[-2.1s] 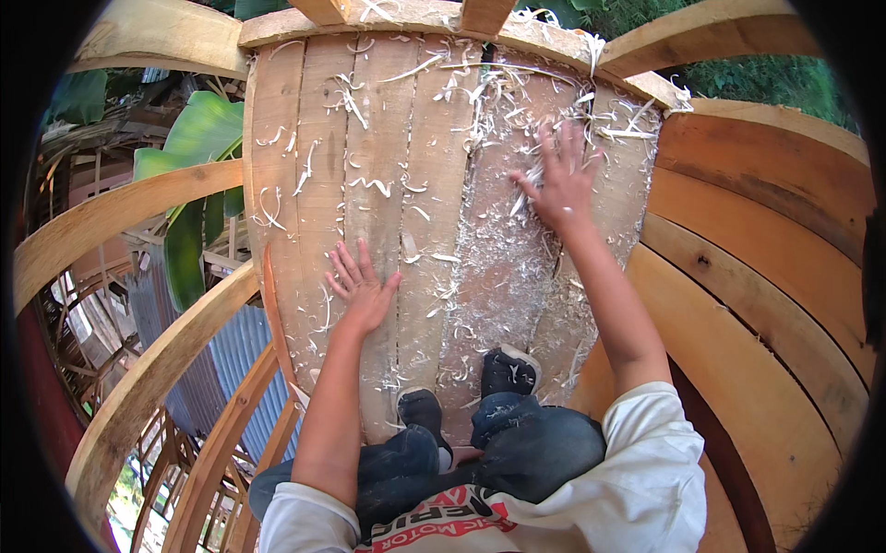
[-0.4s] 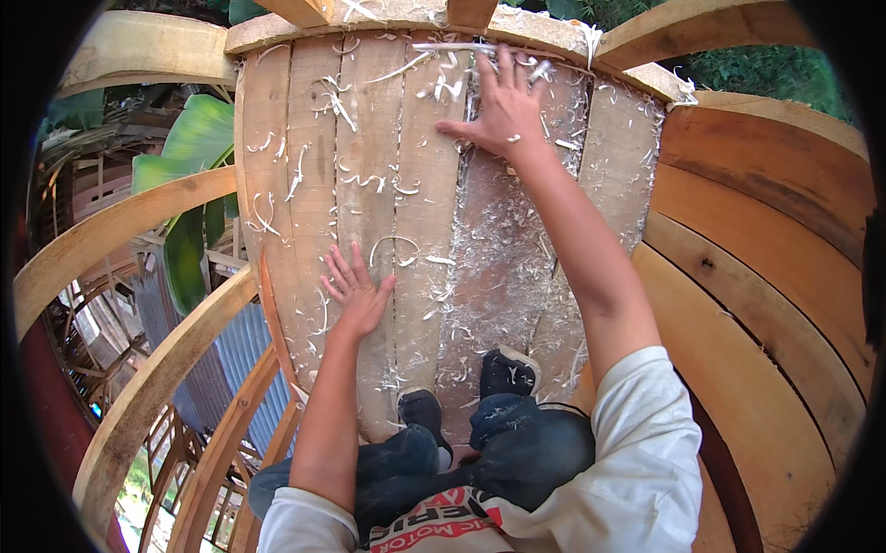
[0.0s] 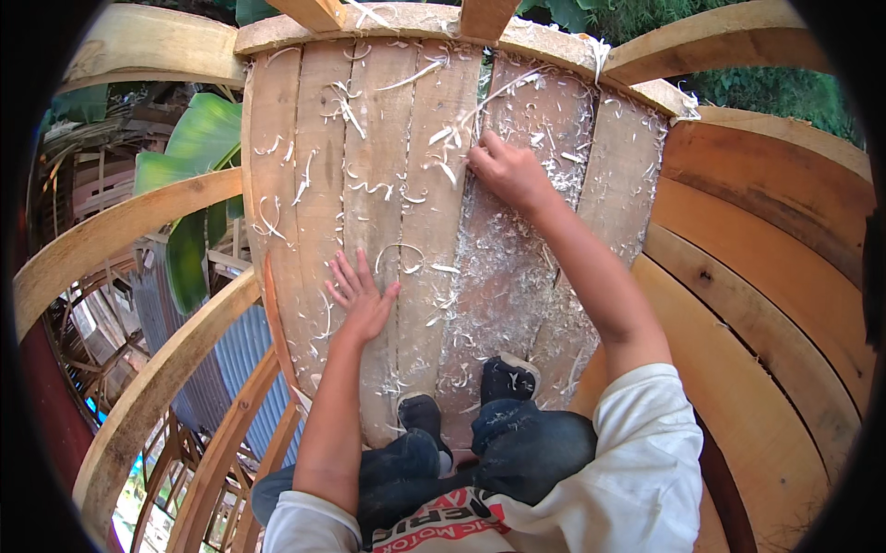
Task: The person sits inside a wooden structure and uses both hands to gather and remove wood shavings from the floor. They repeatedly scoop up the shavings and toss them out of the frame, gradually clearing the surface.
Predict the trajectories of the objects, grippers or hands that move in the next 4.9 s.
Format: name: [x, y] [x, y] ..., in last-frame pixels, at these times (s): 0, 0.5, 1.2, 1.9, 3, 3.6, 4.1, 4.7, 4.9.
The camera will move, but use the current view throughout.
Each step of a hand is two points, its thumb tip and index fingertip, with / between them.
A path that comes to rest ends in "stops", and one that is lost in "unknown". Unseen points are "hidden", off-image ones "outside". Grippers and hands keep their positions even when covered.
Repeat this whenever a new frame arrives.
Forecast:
bunch of long curly wood shavings: [468, 127] [542, 55] hidden hidden hidden hidden hidden hidden hidden
clump of pale wood shavings: hidden hidden hidden hidden hidden hidden hidden [409, 113] [440, 114]
right hand: [482, 154]/[479, 147] [527, 103]/[556, 57] [521, 326]/[533, 277] [489, 312]/[514, 264] [575, 17]/outside [497, 196]/[500, 155] [512, 169]/[527, 130] [491, 120]/[506, 73] [490, 114]/[518, 72]

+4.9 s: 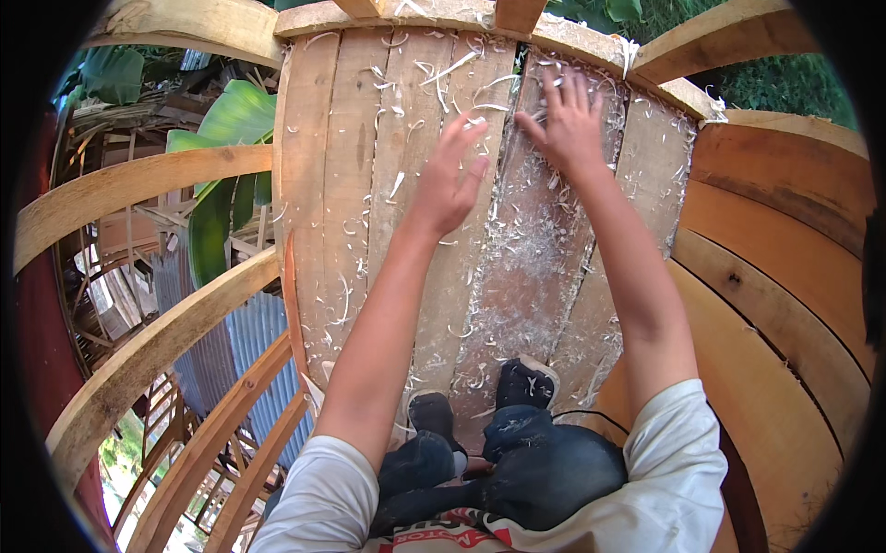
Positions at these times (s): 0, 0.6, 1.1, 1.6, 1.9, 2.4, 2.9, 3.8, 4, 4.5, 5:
clump of pale wood shavings: [468, 104] [455, 110] [536, 175] [479, 259] [495, 305] [495, 305] [495, 305] [485, 317] [486, 250] [529, 235] [572, 172]
left hand: [487, 157]/[478, 121] [444, 206]/[416, 168] [427, 255]/[384, 229] [489, 324]/[465, 292] [478, 410]/[475, 406] [490, 409]/[492, 382] [465, 342]/[467, 331] [377, 270]/[343, 243] [374, 272]/[340, 246] unknown
right hand: [518, 109]/[545, 69] [444, 104]/[456, 54] [544, 166]/[554, 126] [493, 325]/[484, 296] [498, 323]/[495, 314] [549, 253]/[548, 238] [574, 366]/[576, 370] [498, 358]/[469, 349] [497, 299]/[469, 289] [532, 277]/[513, 249] [507, 230]/[561, 167]

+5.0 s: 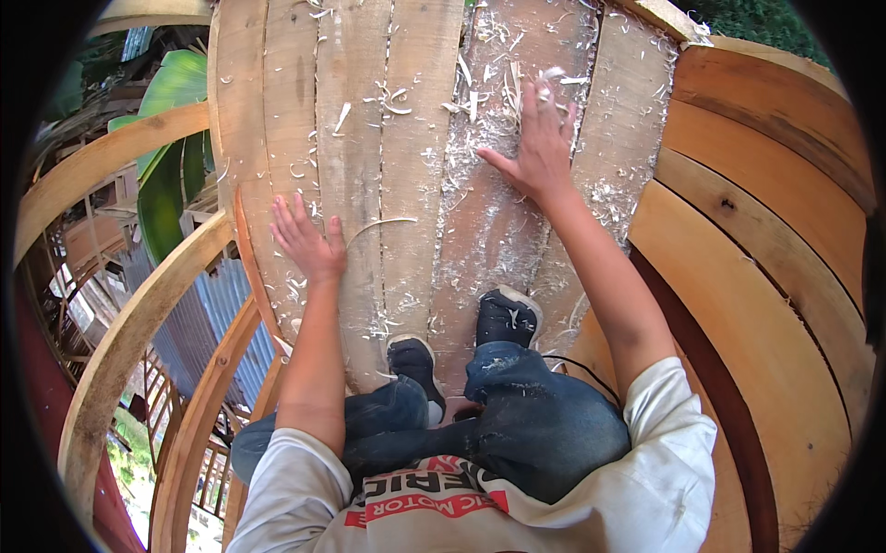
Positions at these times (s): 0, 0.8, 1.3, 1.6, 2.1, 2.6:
clump of pale wood shavings: [545, 88] outside hidden hidden hidden hidden
small handful of fine wood shavings: hidden [499, 67] [499, 67] [469, 102] [481, 146] hidden
right hand: [475, 152]/[533, 82] outside [494, 87]/[543, 41] [432, 181]/[449, 102] [455, 178]/[455, 167] outside

